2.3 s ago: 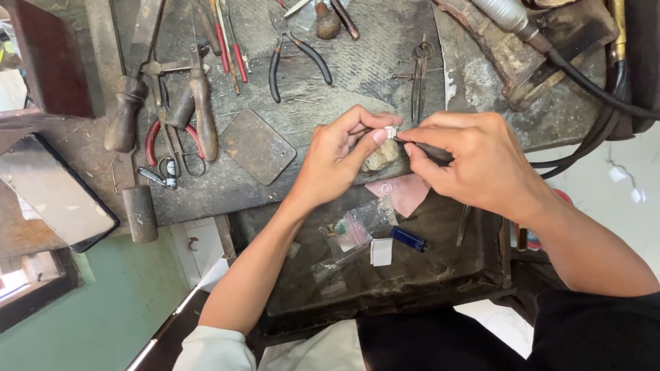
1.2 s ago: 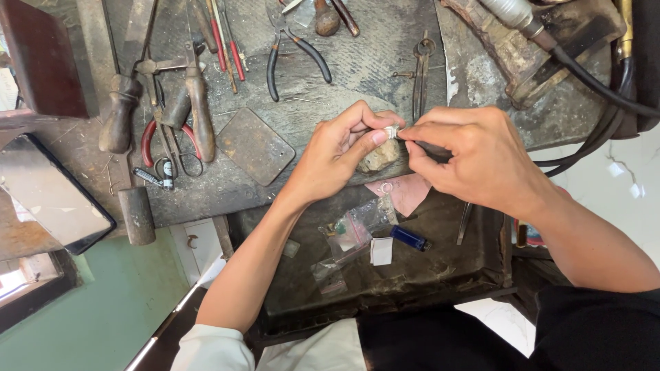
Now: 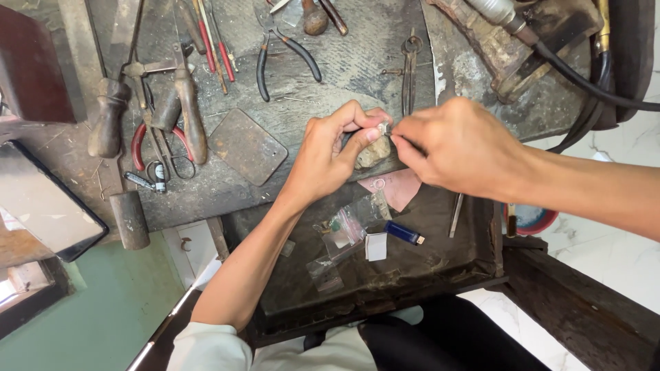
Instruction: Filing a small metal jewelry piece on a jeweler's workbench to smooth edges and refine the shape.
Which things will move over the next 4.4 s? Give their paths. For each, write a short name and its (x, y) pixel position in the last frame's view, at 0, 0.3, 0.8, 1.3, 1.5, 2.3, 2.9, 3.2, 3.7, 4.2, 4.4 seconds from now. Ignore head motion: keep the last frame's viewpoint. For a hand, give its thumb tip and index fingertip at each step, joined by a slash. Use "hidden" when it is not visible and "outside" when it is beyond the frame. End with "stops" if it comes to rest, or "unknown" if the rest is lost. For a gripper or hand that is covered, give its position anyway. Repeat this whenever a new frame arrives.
small dark-handled file tool: (412, 143) (412, 145) (421, 135) (422, 138) (422, 139) (415, 138) (417, 121) (416, 127) (414, 136) (422, 143) (419, 142)
right hand: (399, 136)/(404, 149) (400, 134)/(414, 158) (402, 130)/(391, 113) (404, 128)/(388, 117) (403, 127)/(386, 116) (398, 127)/(404, 130) (398, 123)/(390, 134) (410, 129)/(408, 129) (399, 130)/(383, 115) (403, 133)/(394, 124) (401, 131)/(392, 125)

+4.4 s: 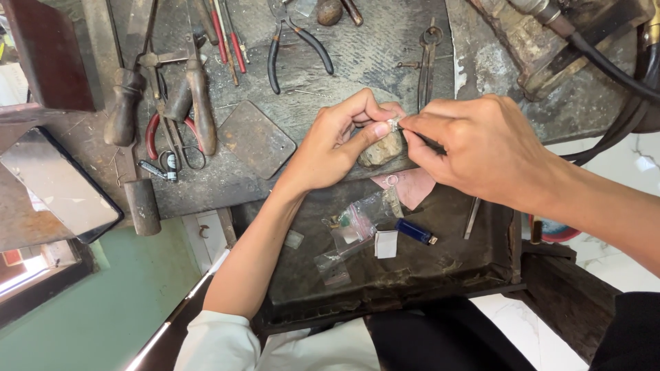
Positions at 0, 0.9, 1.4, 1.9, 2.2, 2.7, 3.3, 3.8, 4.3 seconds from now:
small dark-handled file tool: (432, 142) (426, 142) (437, 127) (427, 130) (429, 130) (433, 131) (438, 133) (424, 132) hidden
right hand: (413, 130)/(404, 123) (410, 130)/(430, 138) (410, 140)/(413, 130) (408, 135)/(422, 126) (413, 133)/(416, 128) (413, 130)/(419, 128) (401, 143)/(419, 128) (421, 130)/(424, 133) (414, 131)/(410, 123)

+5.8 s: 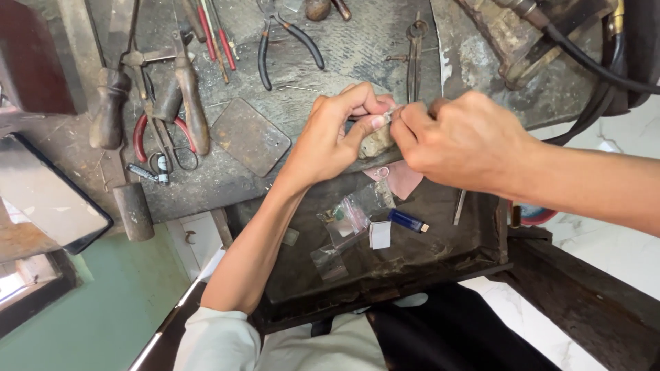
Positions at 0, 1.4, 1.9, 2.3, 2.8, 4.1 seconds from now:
right hand: (423, 121)/(418, 123) (404, 125)/(400, 119) (404, 125)/(419, 132) (400, 124)/(409, 129) (403, 126)/(425, 128) (401, 122)/(393, 112)

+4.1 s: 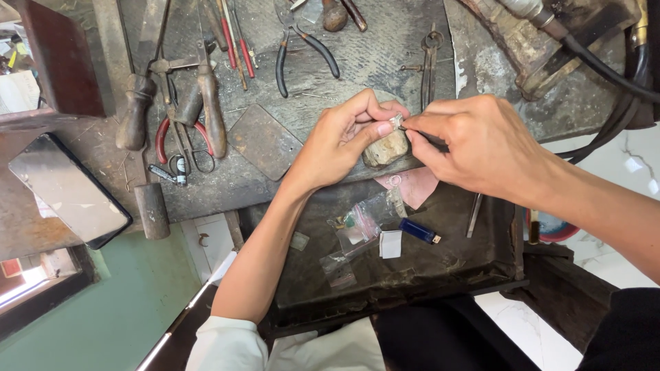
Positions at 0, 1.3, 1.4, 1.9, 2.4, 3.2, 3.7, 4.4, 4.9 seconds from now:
small dark-handled file tool: (434, 139) (425, 127) (424, 126) (429, 133) (430, 133) (433, 114) (432, 124) (431, 137) (431, 141)
left hand: (390, 124)/(379, 130) (390, 121)/(382, 125) (394, 127)/(391, 122) (389, 122)/(387, 119) (389, 120)/(387, 119) (393, 125)/(388, 123) stops
right hand: (413, 132)/(405, 122) (424, 141)/(423, 125) (418, 136)/(429, 136) (411, 123)/(426, 137) (410, 116)/(426, 133) (430, 125)/(426, 128) (409, 116)/(441, 125) (412, 126)/(409, 120) (408, 127)/(418, 127)

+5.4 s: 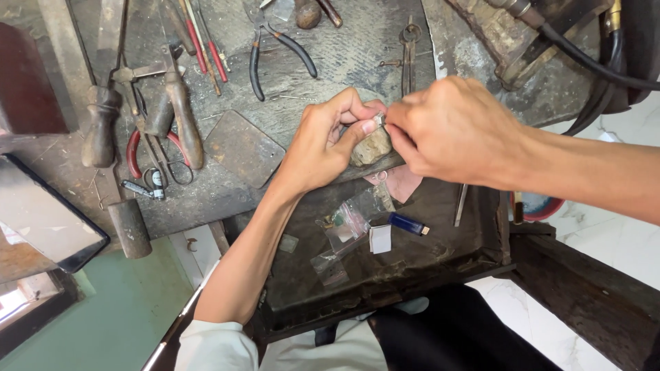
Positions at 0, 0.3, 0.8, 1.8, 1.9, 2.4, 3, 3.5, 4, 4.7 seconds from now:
small dark-handled file tool: (404, 134) hidden hidden (418, 130) (419, 130) (411, 130) (415, 113) (418, 123) (420, 133) hidden
right hand: (397, 123)/(412, 136) (394, 117)/(416, 131) (398, 123)/(418, 127) (398, 119)/(392, 114) (396, 118)/(392, 115) (396, 120)/(417, 126) (410, 120)/(407, 117) (393, 118)/(420, 116) (397, 121)/(402, 117) (397, 119)/(419, 123)

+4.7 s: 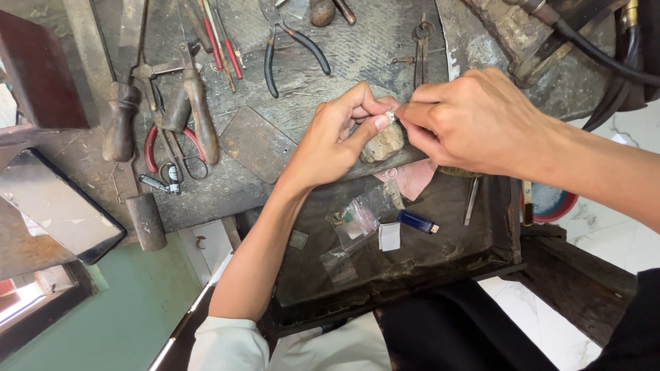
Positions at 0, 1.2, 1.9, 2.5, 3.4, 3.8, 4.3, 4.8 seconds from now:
small dark-handled file tool: hidden hidden (431, 134) (433, 134) hidden hidden (438, 108) (450, 126)
left hand: (387, 120)/(377, 123) (383, 119)/(375, 120) (384, 119)/(376, 120) (383, 118)/(373, 121) (383, 123)/(378, 123) (382, 119)/(377, 121) (385, 119)/(384, 113) (381, 119)/(380, 96)
right hand: (409, 118)/(430, 122) (408, 119)/(437, 124) (408, 119)/(412, 116) (411, 117)/(427, 124) (407, 121)/(436, 123) (428, 131)/(435, 129) (409, 104)/(396, 76) (423, 124)/(417, 103)

